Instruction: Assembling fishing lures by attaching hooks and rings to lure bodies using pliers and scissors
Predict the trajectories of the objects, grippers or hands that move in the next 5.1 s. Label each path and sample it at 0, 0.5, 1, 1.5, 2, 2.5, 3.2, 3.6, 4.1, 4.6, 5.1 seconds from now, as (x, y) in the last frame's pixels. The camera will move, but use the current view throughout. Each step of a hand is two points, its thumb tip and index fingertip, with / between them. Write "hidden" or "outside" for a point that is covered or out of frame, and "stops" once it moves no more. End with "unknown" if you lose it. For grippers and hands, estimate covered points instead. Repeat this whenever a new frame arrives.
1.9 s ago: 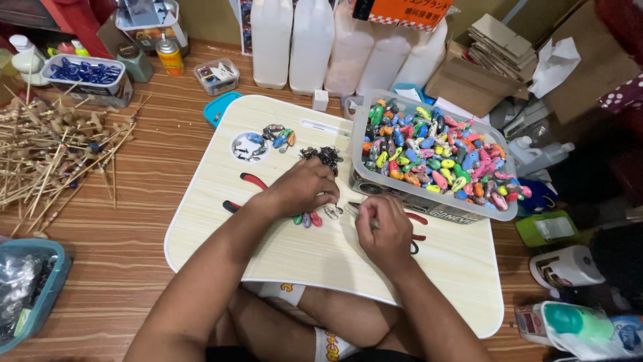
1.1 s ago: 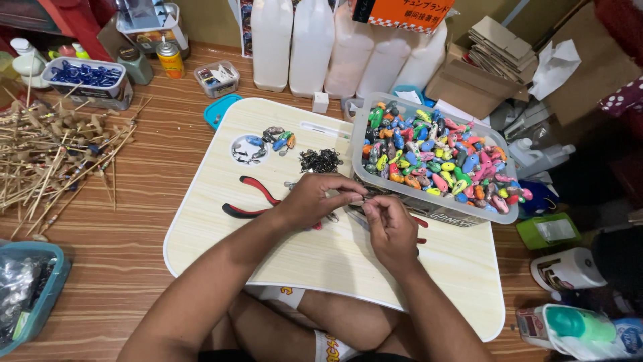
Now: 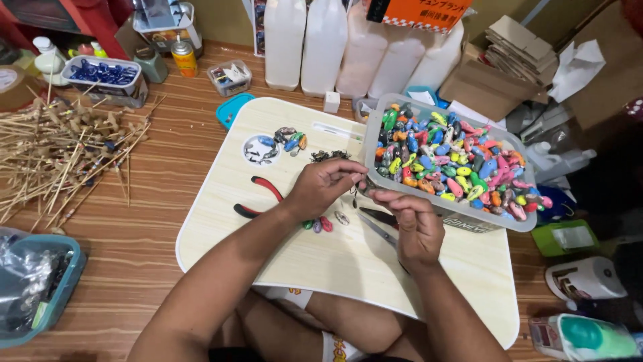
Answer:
white frog lure body: (341, 217) (341, 217) (341, 217) (341, 217) (341, 217) (341, 217) (341, 217) (341, 217) (356, 194) (374, 187) (363, 178)
dark metal hook with swivel: (355, 192) (356, 192) (366, 194) (377, 195) (365, 204) (371, 198) (354, 216) hidden hidden hidden hidden
left hand: (356, 178)/(365, 169) (359, 183)/(366, 173) (368, 211)/(376, 176) (368, 199)/(370, 188) (362, 193)/(364, 197) (370, 206)/(373, 192) (349, 209)/(350, 201) (344, 200)/(348, 197) (353, 198)/(358, 193) (361, 188)/(372, 177) (350, 174)/(364, 161)
right hand: (411, 208)/(394, 204) (407, 207)/(392, 204) (375, 204)/(369, 202) (386, 196)/(388, 189) (376, 205)/(377, 198) (378, 204)/(381, 196) (412, 204)/(421, 207) (414, 204)/(418, 201) (405, 201)/(403, 194) (384, 203)/(386, 194) (381, 204)/(385, 196)

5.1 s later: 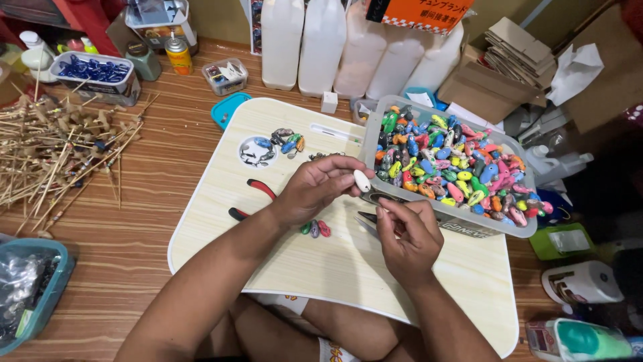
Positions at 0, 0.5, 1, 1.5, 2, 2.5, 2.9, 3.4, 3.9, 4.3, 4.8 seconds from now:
white frog lure body: (362, 181) (362, 184) (369, 197) (368, 197) (369, 198) (369, 201) (368, 204) (372, 207) (365, 191) (367, 200) (366, 191)
left hand: (348, 177)/(363, 163) (349, 177)/(366, 168) (357, 192)/(373, 183) (356, 192)/(371, 184) (359, 193)/(372, 186) (359, 197)/(373, 190) (361, 197)/(371, 194) (365, 201)/(373, 199) (357, 187)/(367, 180) (373, 213)/(370, 192) (366, 191)/(370, 181)
right hand: (380, 208)/(383, 199) (377, 212)/(380, 202) (374, 212)/(380, 204) (374, 211)/(379, 204) (375, 211)/(380, 204) (376, 212)/(380, 207) (368, 214)/(372, 210) (373, 215)/(377, 211) (369, 211)/(370, 201) (362, 220)/(367, 212) (370, 208)/(374, 202)

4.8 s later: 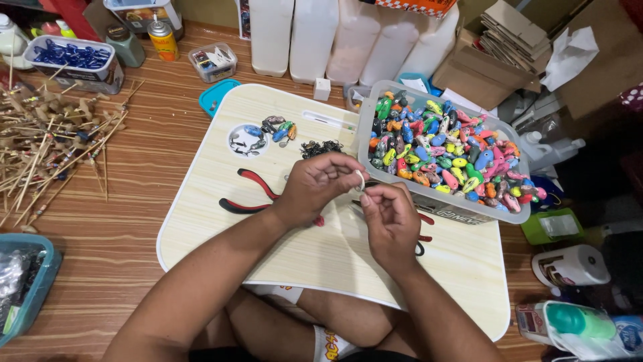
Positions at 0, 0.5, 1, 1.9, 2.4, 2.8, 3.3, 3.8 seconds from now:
white frog lure body: (360, 180) (357, 173) (362, 182) (365, 185) (366, 186) (365, 185) (366, 185) (369, 192)
left hand: (359, 180)/(363, 169) (351, 170)/(360, 159) (353, 177)/(367, 168) (356, 181)/(369, 172) (358, 185)/(371, 173) (356, 182)/(369, 173) (357, 183)/(369, 174) (362, 191)/(371, 184)

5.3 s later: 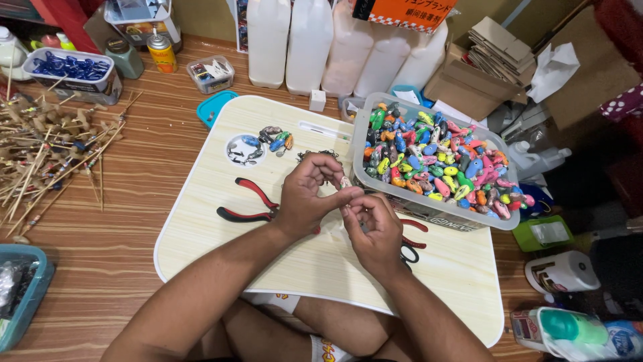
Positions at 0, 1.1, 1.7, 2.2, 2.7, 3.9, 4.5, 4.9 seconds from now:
white frog lure body: (346, 184) (352, 200) (346, 199) (349, 199) (347, 200) (341, 204) (352, 211) (366, 196)
dark metal hook with swivel: hidden hidden hidden hidden hidden (331, 199) (339, 210) (356, 189)
left hand: (360, 191)/(340, 167) (359, 202)/(362, 197) (351, 202)/(355, 189) (356, 205)/(359, 195) (351, 208)/(353, 198) (345, 212)/(345, 204) (354, 225)/(360, 203) (349, 191)/(351, 181)
right hand: (346, 209)/(353, 204) (389, 199)/(390, 193) (366, 206)/(363, 185) (365, 201)/(362, 191) (364, 206)/(363, 201) (375, 215)/(370, 215) (363, 213)/(357, 202) (378, 200)/(373, 192)

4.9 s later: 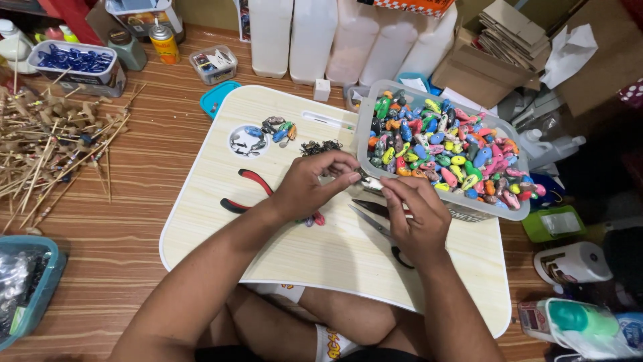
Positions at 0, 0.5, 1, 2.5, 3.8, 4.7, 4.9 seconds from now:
white frog lure body: (373, 183) (374, 183) (372, 186) (379, 188) (373, 183) (363, 199) (365, 189)
dark metal hook with swivel: (362, 176) (362, 178) (361, 184) (371, 186) hidden hidden hidden
left hand: (355, 177)/(357, 167) (351, 184)/(358, 174) (351, 188)/(355, 185) (362, 197)/(368, 190) (363, 187)/(365, 183) (357, 195)/(362, 200) (356, 186)/(359, 186)
right hand: (384, 187)/(380, 178) (378, 190)/(379, 179) (375, 191)/(374, 179) (378, 192)/(377, 182) (373, 187)/(373, 190) (371, 197)/(369, 195) (370, 196)/(370, 185)

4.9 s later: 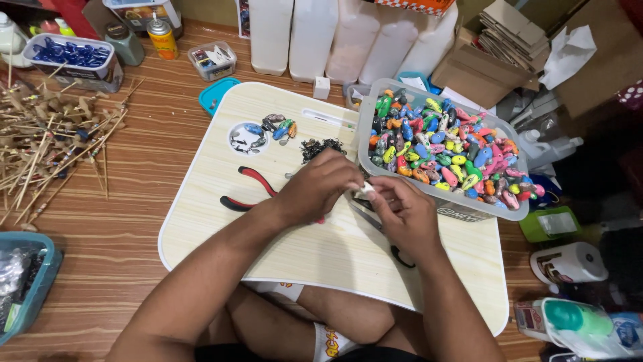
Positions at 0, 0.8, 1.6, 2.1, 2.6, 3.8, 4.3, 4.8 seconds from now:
left hand: (357, 185)/(359, 185) (355, 180)/(364, 175) (360, 186)/(362, 181) (362, 190)/(366, 182) (363, 189)/(369, 183) (369, 204)/(372, 182) (367, 195)/(375, 183) (366, 192)/(370, 186)
right hand: (370, 196)/(371, 184) (385, 185)/(386, 180) (395, 184)/(393, 184) (397, 181)/(396, 180) (389, 186)/(386, 179) (380, 191)/(375, 184) stops

